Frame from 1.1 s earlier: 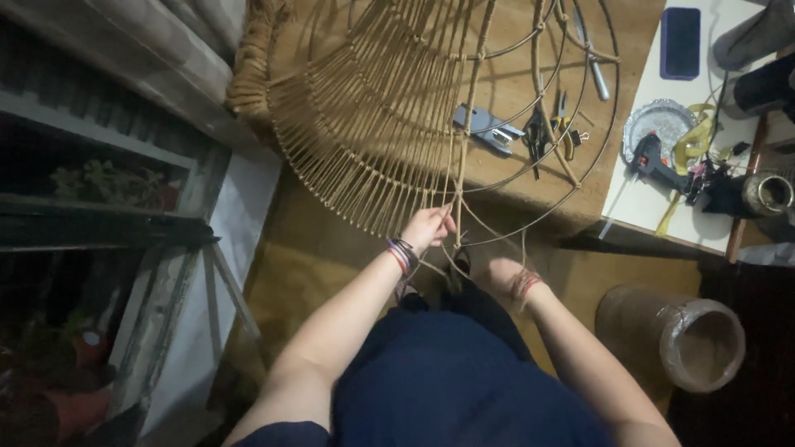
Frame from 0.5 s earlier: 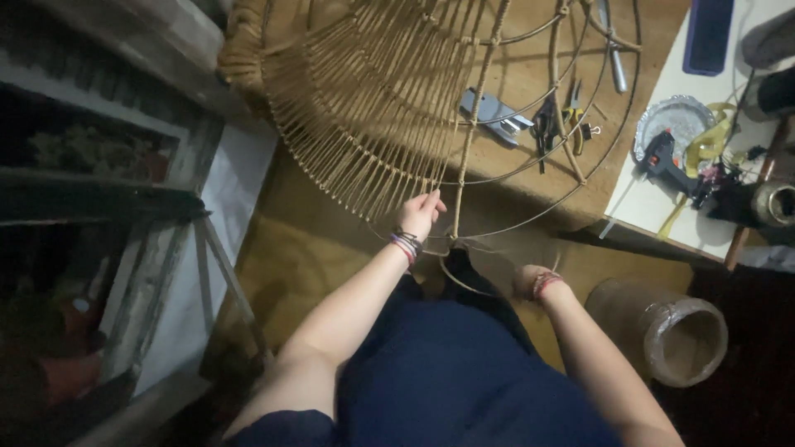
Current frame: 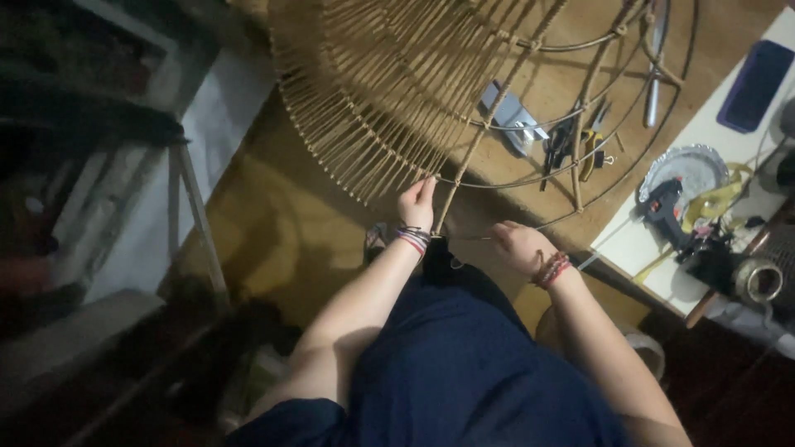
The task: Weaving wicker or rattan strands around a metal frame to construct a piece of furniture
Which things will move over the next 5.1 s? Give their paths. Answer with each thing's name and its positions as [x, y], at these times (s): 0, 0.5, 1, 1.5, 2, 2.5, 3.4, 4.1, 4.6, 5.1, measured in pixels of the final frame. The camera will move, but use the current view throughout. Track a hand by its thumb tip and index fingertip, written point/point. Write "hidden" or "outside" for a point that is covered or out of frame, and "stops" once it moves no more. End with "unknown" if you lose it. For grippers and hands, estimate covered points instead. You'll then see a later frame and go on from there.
tan weaving cord: [462, 237] [444, 186] [434, 187] [432, 204] [478, 207] [418, 267] [419, 275] [431, 257] [422, 263] [423, 270]
left hand: [434, 176]/[432, 176] [425, 187]/[430, 187] [437, 183]/[441, 188] [435, 231]/[432, 214] [437, 183]/[450, 189] [426, 225]/[438, 237] [431, 249]/[415, 252] [423, 254]/[409, 250] [424, 233]/[416, 256] [406, 230]/[415, 241]
right hand: [494, 243]/[497, 236] [471, 201]/[471, 190] [433, 204]/[427, 185] [452, 194]/[442, 181] [481, 239]/[470, 243] [437, 298]/[444, 299] [436, 278]/[438, 285] [491, 224]/[457, 219] [441, 268]/[437, 264] [461, 294]/[465, 299]

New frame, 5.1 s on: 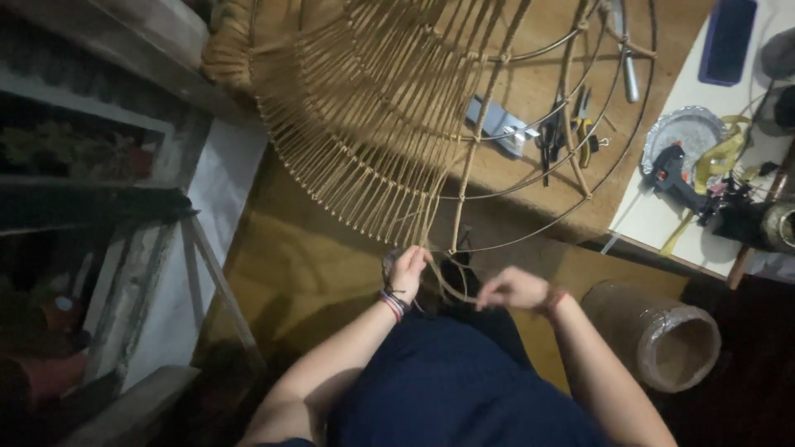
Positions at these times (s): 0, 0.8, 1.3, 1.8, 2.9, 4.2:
tan weaving cord: [445, 284] [426, 298] [428, 300] [429, 256] [432, 297] [438, 291]
left hand: [420, 248]/[430, 257] [423, 252]/[436, 254] [424, 254]/[436, 247] [409, 236]/[438, 212] [428, 268]/[439, 274] [435, 277]/[424, 276]
right hand: [488, 300]/[493, 304] [447, 292]/[447, 287] [441, 291]/[442, 285] [446, 263]/[442, 257] [447, 307]/[451, 311] [463, 292]/[447, 284]

